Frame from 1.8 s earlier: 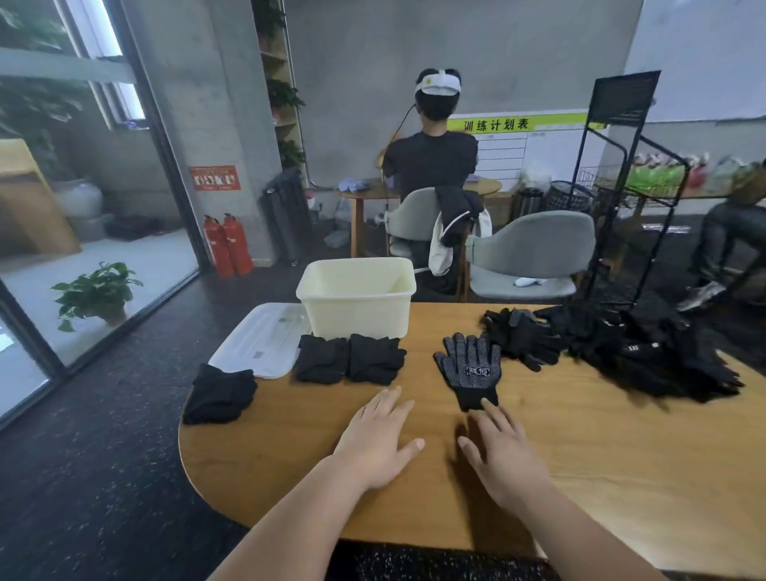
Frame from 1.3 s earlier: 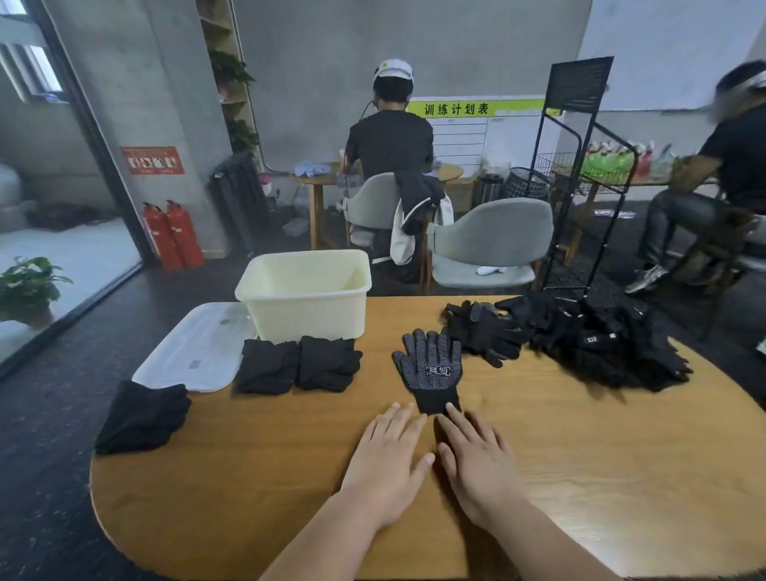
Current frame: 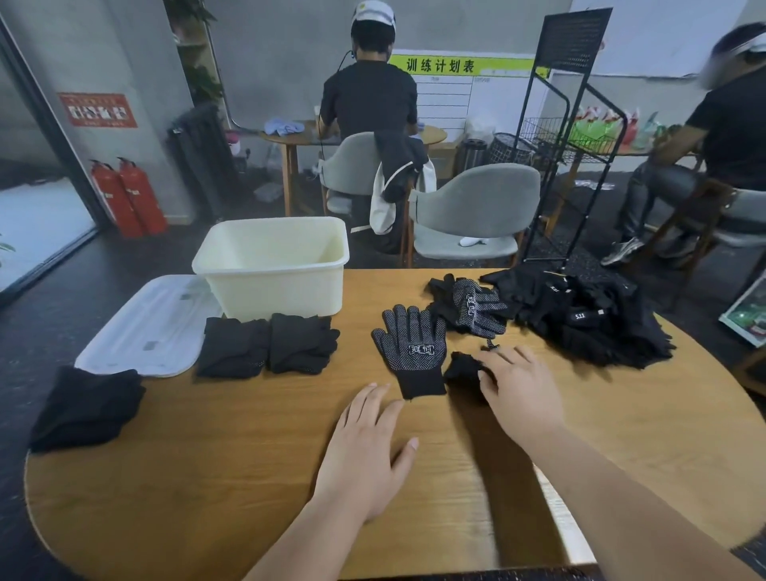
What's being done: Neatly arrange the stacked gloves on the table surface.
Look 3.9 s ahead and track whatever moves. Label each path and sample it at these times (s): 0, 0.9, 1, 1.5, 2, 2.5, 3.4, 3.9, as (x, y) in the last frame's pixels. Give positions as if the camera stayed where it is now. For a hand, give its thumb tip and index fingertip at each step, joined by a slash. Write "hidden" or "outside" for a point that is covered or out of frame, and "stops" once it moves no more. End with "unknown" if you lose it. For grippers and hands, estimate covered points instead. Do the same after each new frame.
black dotted work glove: (469, 370) (457, 393) (424, 389) (357, 419) (354, 415) (355, 418) (357, 427) (360, 423)
black dotted work glove: (414, 349) (414, 349) (414, 349) (414, 349) (410, 356) (410, 354) (453, 439) (457, 431)
left hand: (413, 433)/(402, 394) (366, 423)/(361, 400) (348, 434)/(344, 407) (333, 452)/(330, 411) (356, 458)/(361, 432) (359, 460)/(363, 434) (372, 471)/(380, 439) (392, 442)/(372, 395)
right hand: (486, 373)/(479, 358) (443, 354)/(439, 340) (428, 338)/(423, 328) (393, 468)/(373, 456) (429, 409)/(424, 393) (447, 349)/(444, 346) (439, 468)/(429, 435) (429, 435)/(443, 391)

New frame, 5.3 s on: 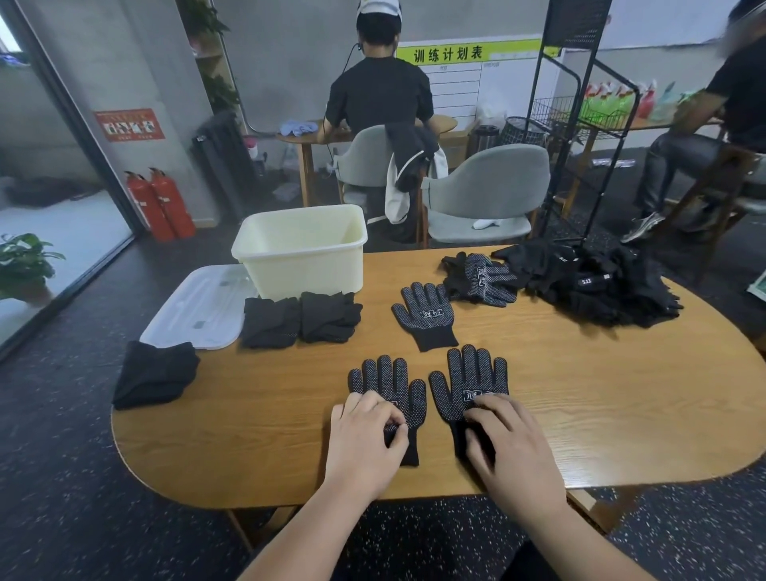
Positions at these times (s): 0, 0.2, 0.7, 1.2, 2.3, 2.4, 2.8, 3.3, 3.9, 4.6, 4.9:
black dotted work glove: (389, 401) (390, 402) (402, 407) (411, 405) (505, 333) (498, 315) (473, 385) (477, 389) (473, 392) (468, 398) (459, 399)
left hand: (404, 422)/(404, 425) (401, 417)/(404, 421) (413, 421)/(412, 410) (421, 424)/(415, 401) (418, 423)/(407, 390) (419, 423)/(406, 391) (419, 422)/(409, 390) (422, 427)/(410, 393) (427, 432)/(414, 401) (465, 440)/(448, 392) (464, 438)/(448, 393)
right hand: (471, 433)/(469, 418) (459, 435)/(459, 425) (440, 443)/(450, 448) (447, 438)/(451, 409) (515, 306)/(510, 280) (514, 309)/(507, 286) (486, 435)/(471, 423) (483, 448)/(469, 432) (476, 443)/(465, 433) (475, 388)/(475, 363) (457, 375)/(463, 349)

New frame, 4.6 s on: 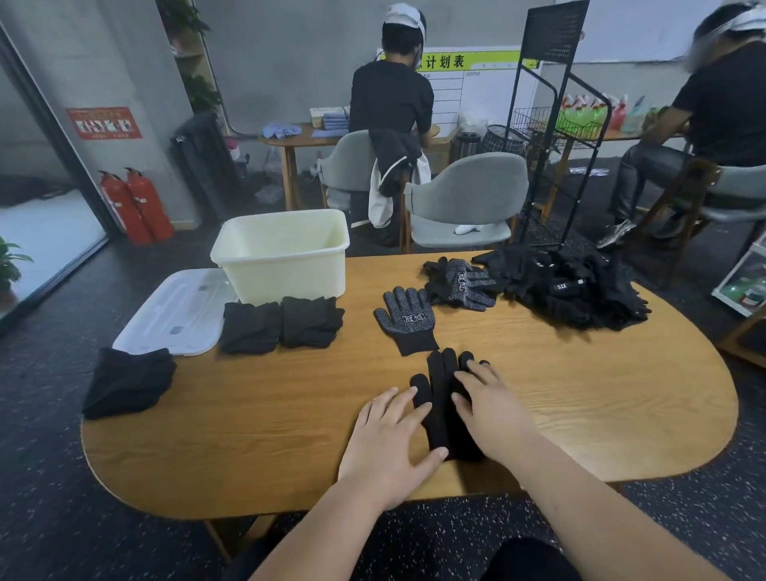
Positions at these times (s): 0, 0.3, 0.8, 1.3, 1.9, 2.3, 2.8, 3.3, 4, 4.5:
black dotted work glove: (448, 401) (439, 402) (431, 416) (433, 424) (429, 419) (425, 411) (423, 410) (430, 405) (430, 400) (427, 393)
left hand: (444, 443)/(428, 396) (443, 441)/(429, 397) (412, 415)/(409, 388) (422, 437)/(421, 418) (423, 434)/(421, 417) (411, 422)/(412, 408) (383, 420)/(406, 407) (412, 422)/(409, 408) (397, 418)/(407, 404) (406, 423)/(410, 396)
right hand: (455, 391)/(455, 367) (438, 380)/(443, 353) (403, 415)/(411, 373) (448, 418)/(450, 388) (441, 444)/(439, 428) (437, 456)/(436, 438) (432, 449)/(437, 440) (460, 419)/(450, 409) (453, 404)/(458, 399) (424, 418)/(430, 376)

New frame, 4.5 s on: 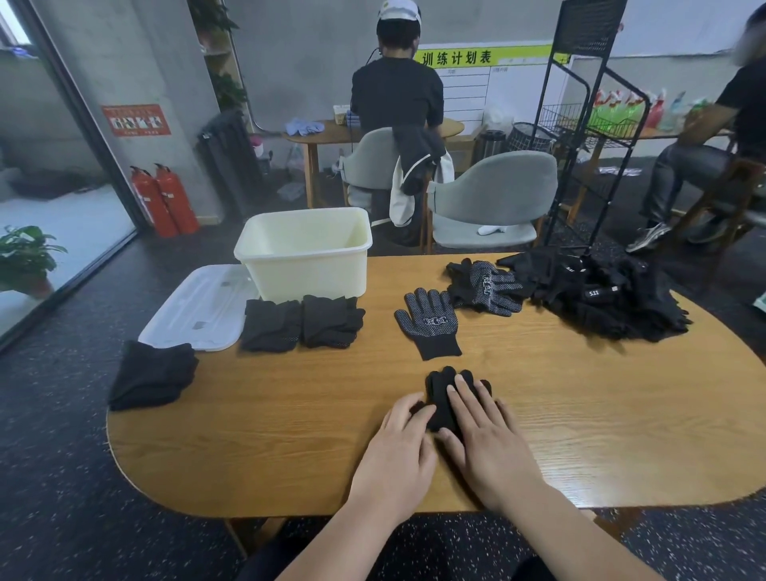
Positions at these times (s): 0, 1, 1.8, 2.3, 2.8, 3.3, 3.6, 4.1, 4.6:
black dotted work glove: (450, 401) (421, 410) (271, 419) (239, 396) (228, 380) stops
left hand: (427, 431)/(432, 402) (416, 428)/(416, 420) (244, 436)/(250, 428) (250, 425)/(234, 397) (252, 410)/(223, 378) (345, 416)/(327, 374) (424, 414)/(408, 373) (447, 382)/(433, 346) (449, 379)/(434, 345)
right hand: (446, 426)/(453, 382) (476, 430)/(466, 404) (331, 433)/(328, 410) (315, 428)/(320, 400) (317, 428)/(322, 401) (400, 409)/(401, 388) (460, 405)/(462, 387) (467, 349)/(472, 334) (452, 312)/(465, 302)

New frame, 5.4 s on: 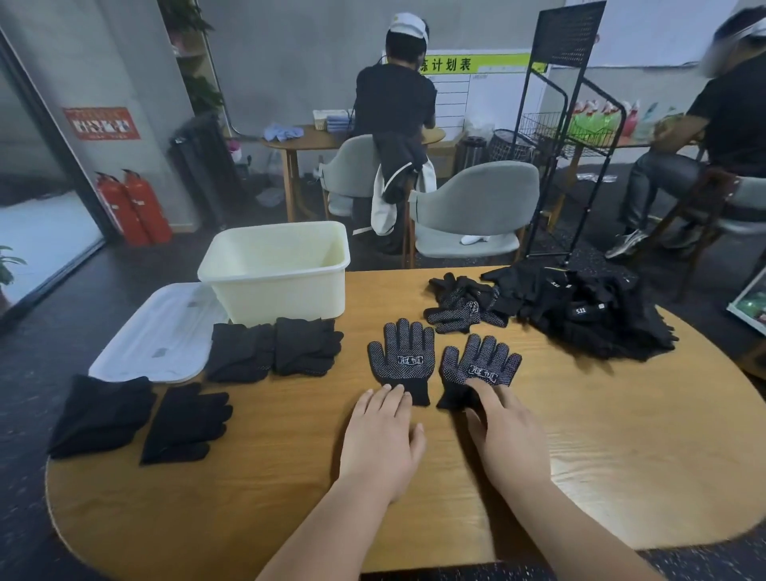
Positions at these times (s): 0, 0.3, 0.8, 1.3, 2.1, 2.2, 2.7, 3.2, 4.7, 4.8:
black dotted work glove: (406, 361) (394, 384) (380, 402) (385, 385) (384, 386) (384, 385) (384, 385) (383, 385) (391, 382) (391, 382)
black dotted work glove: (478, 373) (474, 391) (457, 416) (451, 419) (451, 419) (451, 419) (451, 419) (451, 419) (459, 402) (458, 388)
black dotted work glove: (457, 314) (457, 314) (457, 314) (457, 314) (458, 344) (460, 344) (464, 316) (463, 349) (345, 384) (346, 385)
left hand: (418, 421)/(406, 388) (408, 450)/(397, 419) (397, 463)/(386, 432) (407, 433)/(394, 397) (408, 436)/(394, 409) (407, 435)/(394, 408) (406, 435)/(394, 411) (406, 436)/(393, 412) (385, 437)/(378, 411) (387, 437)/(383, 419)
right hand: (473, 414)/(470, 388) (466, 447)/(476, 441) (457, 458)/(463, 450) (462, 359)/(467, 334) (491, 366)/(477, 338) (492, 366)/(479, 345) (482, 302)/(482, 290) (463, 367)/(465, 360) (408, 441)/(414, 409) (415, 423)/(420, 387)

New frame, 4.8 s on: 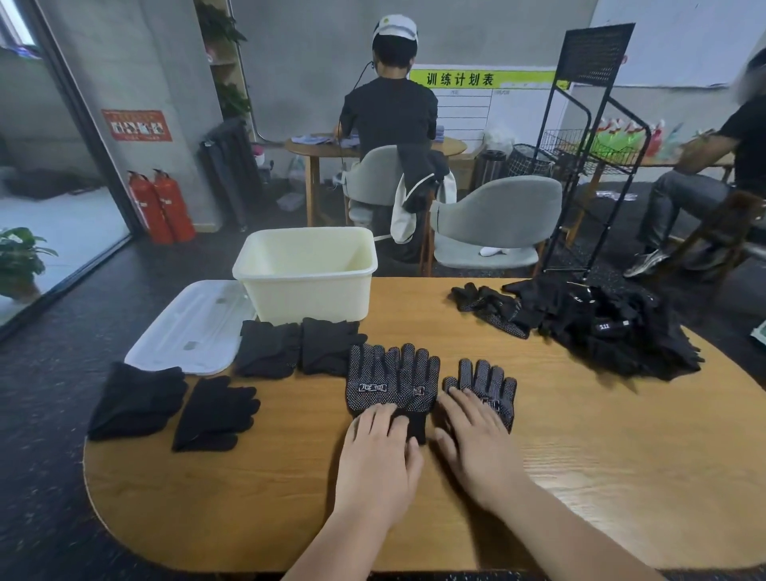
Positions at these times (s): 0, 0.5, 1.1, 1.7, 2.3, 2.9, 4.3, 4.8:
black dotted work glove: (415, 386) (447, 393) (457, 401) (459, 426) (456, 433) (449, 433) (447, 453) (447, 453)
black dotted work glove: (482, 395) (505, 385) (549, 427) stops
black dotted work glove: (372, 386) (391, 400) (371, 432) (369, 433) (364, 437) (388, 455) (449, 380) (452, 404)
left hand: (410, 439)/(405, 422) (412, 445)/(410, 438) (407, 479)/(399, 462) (415, 475)/(406, 425) (387, 476)/(388, 460) (405, 489)/(403, 492) (431, 512)/(429, 467) (430, 514)/(431, 475)
right hand: (438, 428)/(442, 393) (454, 438)/(458, 422) (451, 449)/(463, 418) (425, 487)/(428, 431) (442, 487)/(435, 464) (422, 516)/(425, 490) (455, 420)/(447, 408) (470, 424)/(464, 410)

